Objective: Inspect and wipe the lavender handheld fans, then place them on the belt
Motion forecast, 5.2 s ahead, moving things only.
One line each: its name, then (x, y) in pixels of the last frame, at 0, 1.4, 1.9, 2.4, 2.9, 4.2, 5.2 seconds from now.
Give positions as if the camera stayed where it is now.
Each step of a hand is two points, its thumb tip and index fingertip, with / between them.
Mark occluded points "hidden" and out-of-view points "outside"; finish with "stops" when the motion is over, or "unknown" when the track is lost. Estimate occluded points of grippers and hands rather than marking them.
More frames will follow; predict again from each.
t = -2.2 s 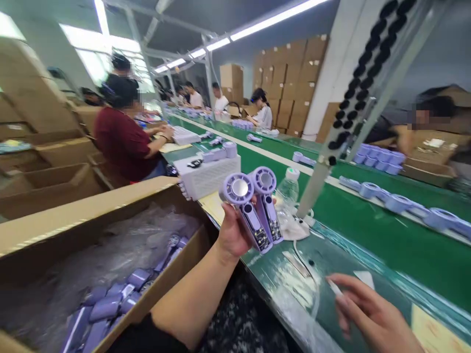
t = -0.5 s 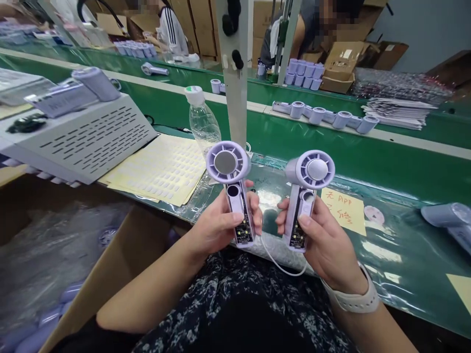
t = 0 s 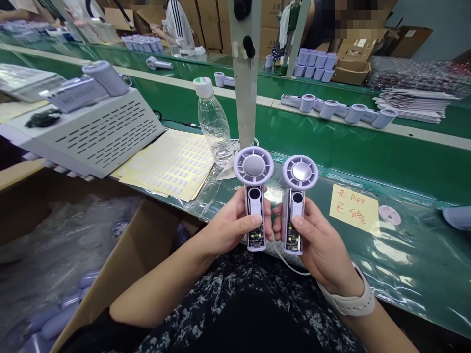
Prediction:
lavender handheld fan: (255, 193) (253, 194) (262, 199) (263, 205) (269, 201) (270, 235) (191, 184)
lavender handheld fan: (297, 199) (300, 202) (301, 208) (305, 210) (315, 209) (330, 249) (378, 201)
left hand: (266, 218)/(265, 201) (264, 207)/(260, 198) (258, 196)/(257, 193) (276, 221)/(276, 200) (268, 205)/(276, 195) (274, 229)/(278, 214) (203, 191)/(178, 152)
right hand: (291, 211)/(287, 199) (296, 208)/(291, 201) (314, 197)/(288, 203) (314, 199)/(298, 209) (327, 200)/(311, 201) (300, 254)/(315, 211) (382, 209)/(384, 184)

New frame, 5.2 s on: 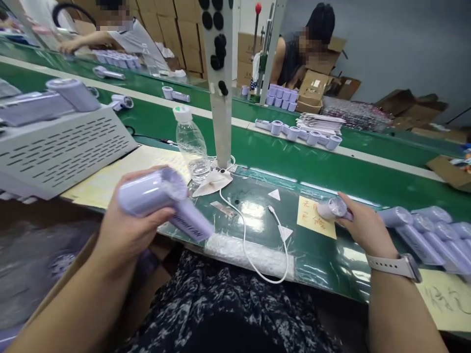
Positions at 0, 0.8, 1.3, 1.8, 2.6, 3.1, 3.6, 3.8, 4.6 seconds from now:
lavender handheld fan: (168, 201) (97, 289) (124, 246) (133, 247) (151, 245) (191, 237) (214, 241) (217, 240) (172, 236)
clear plastic bottle: (191, 145) (184, 140) (236, 229) (211, 193) (178, 144) stops
stained white wiping cloth: (212, 183) (212, 183) (212, 183) (212, 183) (214, 183) (223, 224) (232, 217) (227, 216) hidden
left hand: (180, 207)/(156, 171) (76, 279)/(132, 242) (102, 229)/(144, 227) (127, 229)/(146, 225) (150, 225)/(161, 222) (191, 219)/(193, 215) (226, 232)/(223, 216) (232, 233)/(222, 215) (152, 230)/(199, 225)
right hand: (338, 215)/(337, 194) (169, 154)/(189, 129) (222, 196)/(213, 213) unknown

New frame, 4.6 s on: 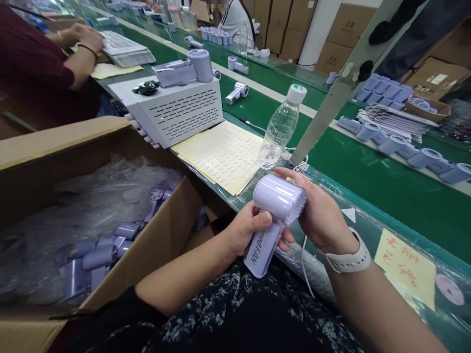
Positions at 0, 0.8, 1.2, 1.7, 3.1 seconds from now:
lavender handheld fan: (271, 222) (262, 212) (267, 214) (269, 209) (272, 216)
left hand: (268, 212)/(287, 219) (255, 188)/(283, 202) (261, 188)/(285, 205) (261, 187)/(285, 212) (286, 209)/(280, 198)
right hand: (298, 171)/(278, 171) (295, 219)/(293, 229) (296, 216)/(279, 213) (294, 205)/(288, 215) (380, 53)/(383, 64)

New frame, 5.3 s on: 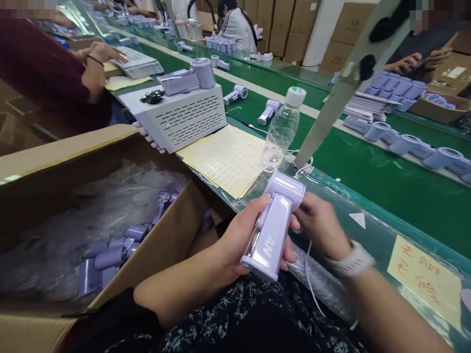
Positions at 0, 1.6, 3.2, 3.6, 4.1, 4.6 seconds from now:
lavender handheld fan: (276, 223) (307, 234) (316, 224) (338, 222) (292, 221) (313, 237)
clear plastic bag: hidden hidden (173, 182) (280, 223) (260, 220) (287, 180)
left hand: (267, 194)/(299, 227) (237, 179)/(240, 183) (177, 182)/(173, 182) (281, 214)/(277, 215) (273, 199)/(273, 177) (287, 224)/(323, 217)
right hand: (297, 201)/(293, 210) (300, 245)/(295, 231) (305, 227)/(308, 227) (331, 240)/(335, 212) (298, 236)/(295, 215) (312, 227)/(308, 248)

